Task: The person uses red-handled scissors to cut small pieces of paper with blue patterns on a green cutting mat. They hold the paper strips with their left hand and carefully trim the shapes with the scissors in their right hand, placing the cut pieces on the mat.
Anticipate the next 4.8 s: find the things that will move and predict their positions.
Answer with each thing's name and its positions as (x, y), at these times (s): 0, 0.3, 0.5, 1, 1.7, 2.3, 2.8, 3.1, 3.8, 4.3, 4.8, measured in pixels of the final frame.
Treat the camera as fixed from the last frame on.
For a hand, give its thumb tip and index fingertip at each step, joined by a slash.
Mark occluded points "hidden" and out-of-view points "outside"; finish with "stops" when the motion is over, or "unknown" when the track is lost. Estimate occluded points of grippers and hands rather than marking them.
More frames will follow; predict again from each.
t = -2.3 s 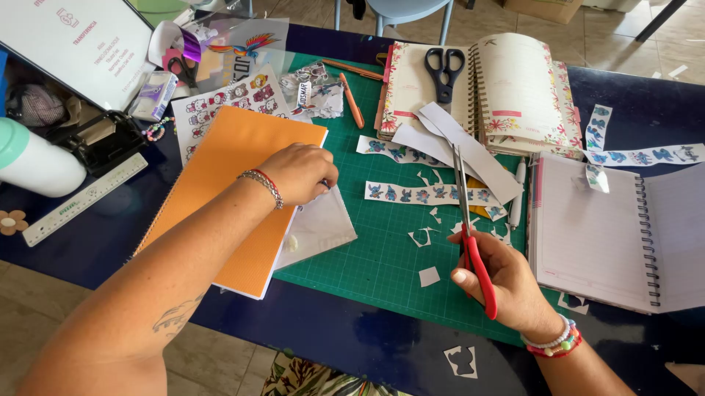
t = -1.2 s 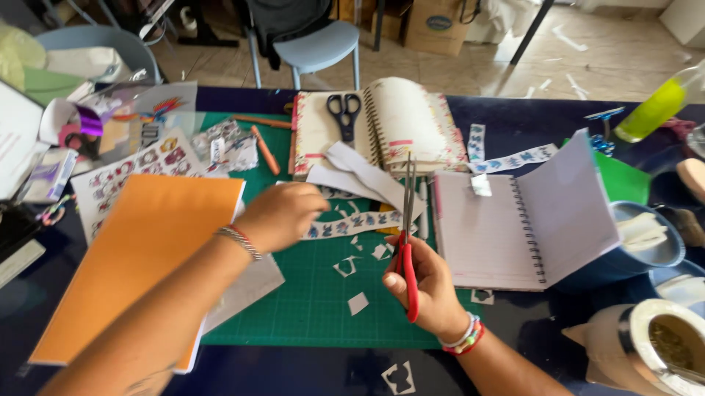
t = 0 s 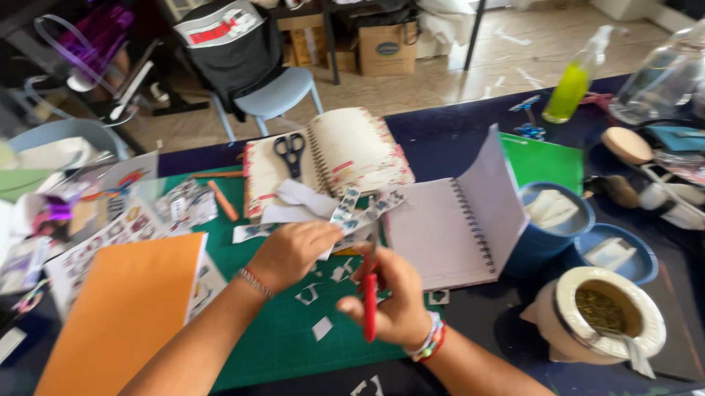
red-handled scissors: (370, 275) (385, 235) (422, 200) (418, 195) (374, 227) (381, 225) (370, 223) (388, 209) (399, 208) (350, 246) (306, 297)
blue-patterned sticker strip: (343, 215) (262, 258) (265, 275) (272, 280) (266, 247) (289, 264) (271, 255) (294, 243) (259, 273) stops
blue-patterned sticker strip: (371, 212) (294, 245) (293, 243) (268, 265) stops
small blue sticker piece: (364, 247) (364, 247) (364, 247) (364, 247) (364, 247) (364, 247) (364, 247) (364, 247) (335, 248) (309, 249) (281, 263)
left hand: (314, 245)/(342, 233) (248, 307)/(269, 289) (282, 332)/(265, 303) (289, 280)/(274, 257) (299, 289)/(291, 273) (266, 290)/(257, 278) (256, 273)/(268, 264) (293, 266)/(291, 257) (363, 257)/(375, 244) (306, 253)/(308, 243) (280, 267)/(277, 265)
right hand: (340, 308)/(357, 249) (356, 264)/(371, 226) (390, 226)/(404, 199) (390, 219)/(403, 199) (352, 261)/(365, 229) (357, 256)/(370, 226) (360, 254)/(360, 233) (373, 234)/(375, 219) (379, 232)/(385, 216) (343, 274)/(338, 257) (299, 342)/(303, 299)

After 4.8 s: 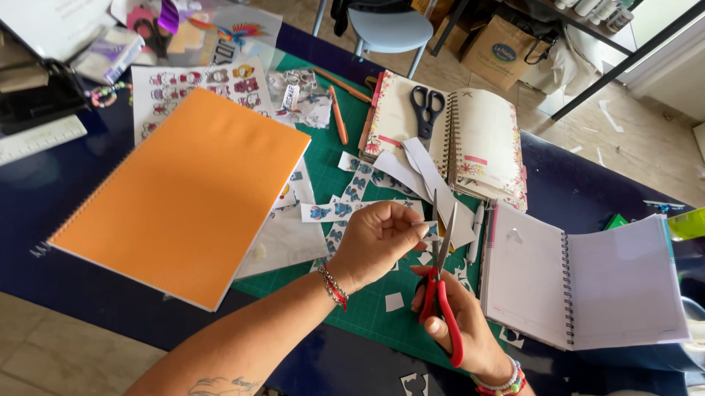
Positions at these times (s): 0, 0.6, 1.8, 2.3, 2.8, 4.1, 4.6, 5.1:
small blue sticker piece: (430, 228) (433, 236) (435, 239) (435, 239) (439, 245) stops
left hand: (424, 230)/(420, 226) (427, 238)/(422, 234) (428, 241)/(425, 237) (429, 239)/(430, 235) (433, 248)/(432, 245) stops

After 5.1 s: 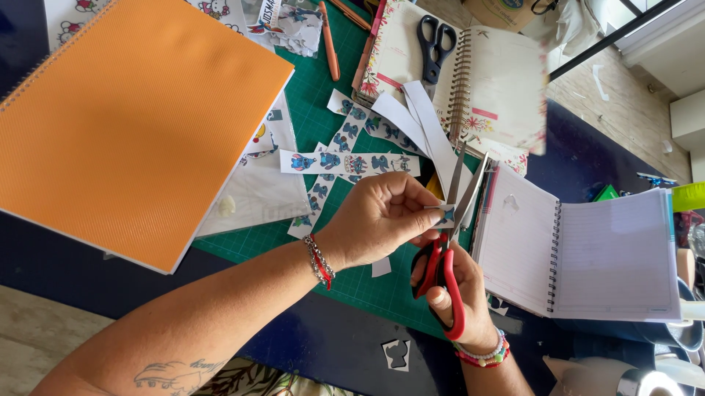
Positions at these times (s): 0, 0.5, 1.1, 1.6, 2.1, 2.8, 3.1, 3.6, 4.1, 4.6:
red-handled scissors: (448, 240) (446, 238) (446, 238) (444, 237) (444, 238) (436, 241) (434, 243) (435, 242) (441, 239) (445, 238)
small blue sticker piece: (445, 216) (443, 213) (440, 209) (439, 207) (434, 199) (433, 189) (433, 198) (434, 206) (440, 207) (445, 206)
left hand: (439, 218)/(435, 211) (437, 216)/(434, 209) (435, 212)/(438, 202) (431, 205)/(438, 192) (435, 212)/(432, 190) (427, 193)/(421, 176) (429, 200)/(422, 178) (429, 206)/(422, 181) (434, 211)/(430, 192) (435, 216)/(441, 196)

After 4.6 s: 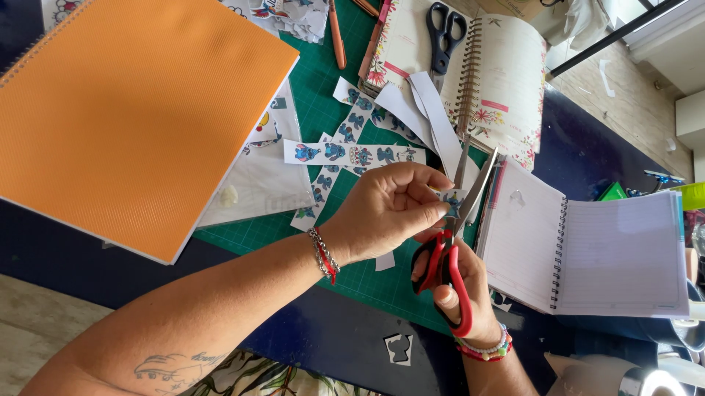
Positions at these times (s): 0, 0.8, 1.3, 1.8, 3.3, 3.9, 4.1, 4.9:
small blue sticker piece: (453, 202) (456, 204) (454, 203) (450, 202) (450, 201) (446, 194) stops
left hand: (442, 212)/(449, 192) (445, 212)/(442, 202) (443, 207)/(443, 197) (441, 201)/(445, 191) (445, 213)/(446, 200) (438, 193)/(438, 185) (438, 190)/(435, 180) (440, 192)/(440, 179)

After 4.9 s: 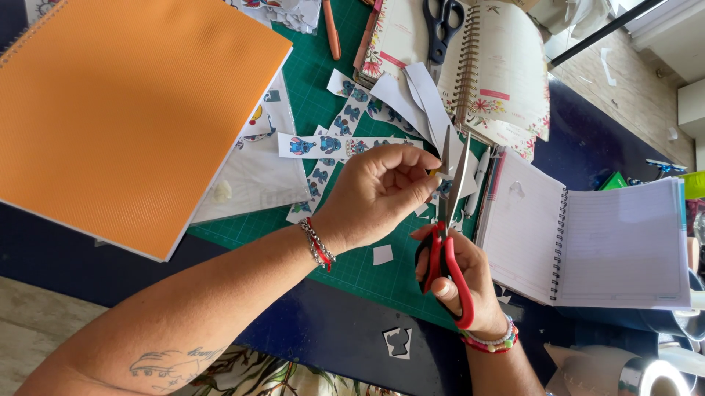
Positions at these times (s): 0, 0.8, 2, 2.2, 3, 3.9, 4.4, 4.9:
small blue sticker piece: (444, 184) (453, 189) (451, 197) (452, 197) (453, 196) (445, 186) (444, 181) (445, 190)
left hand: (437, 184)/(437, 171) (444, 198)/(438, 194) (442, 202)/(435, 198) (444, 207)/(438, 201) (444, 201)/(438, 199) (438, 193)/(434, 180) (436, 184)/(431, 178) (440, 194)/(438, 183)

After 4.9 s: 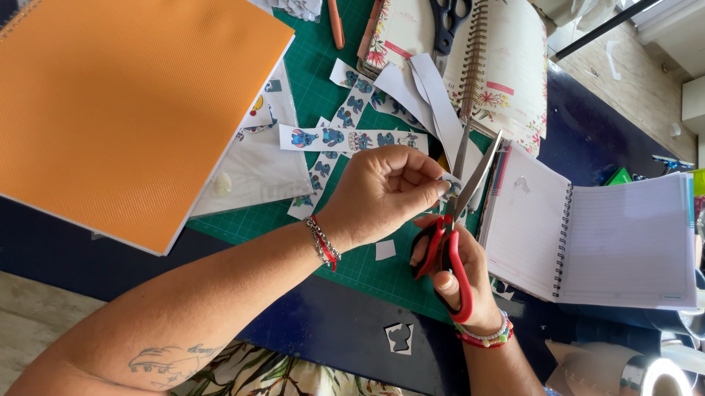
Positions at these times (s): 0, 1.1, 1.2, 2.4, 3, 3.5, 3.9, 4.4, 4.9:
small blue sticker piece: (451, 184) (449, 184) (448, 185) (457, 196) (466, 204) (466, 204) (458, 195) (452, 188) (451, 182)
left hand: (445, 188)/(443, 176) (443, 183)/(442, 175) (443, 183)/(441, 175) (445, 192)/(444, 180) (459, 215)/(454, 210) (457, 213)/(449, 222) (449, 188)/(444, 189) (451, 202)/(443, 179) (446, 189)/(444, 175)
right hand: (444, 284)/(418, 220) (437, 290)/(411, 225) (438, 290)/(412, 223) (450, 289)/(422, 224) (444, 287)/(425, 239) (446, 283)/(431, 238) (447, 284)/(426, 229) stops

